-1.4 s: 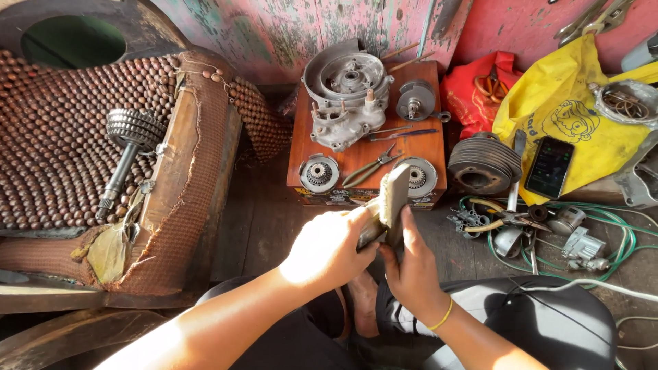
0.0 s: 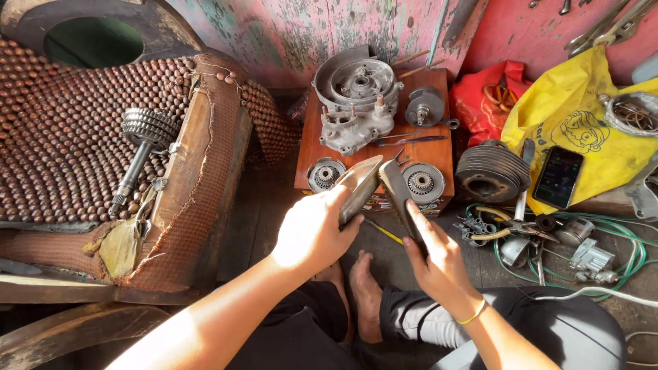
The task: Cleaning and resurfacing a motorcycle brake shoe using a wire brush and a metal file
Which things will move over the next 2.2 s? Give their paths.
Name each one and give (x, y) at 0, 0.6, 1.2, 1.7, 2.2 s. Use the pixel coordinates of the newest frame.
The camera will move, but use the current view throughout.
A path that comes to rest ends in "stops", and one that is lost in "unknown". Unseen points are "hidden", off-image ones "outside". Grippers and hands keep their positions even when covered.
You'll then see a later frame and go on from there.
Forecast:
wooden-handled wire brush: (401, 198) (388, 206) (395, 201) (392, 205) (392, 207)

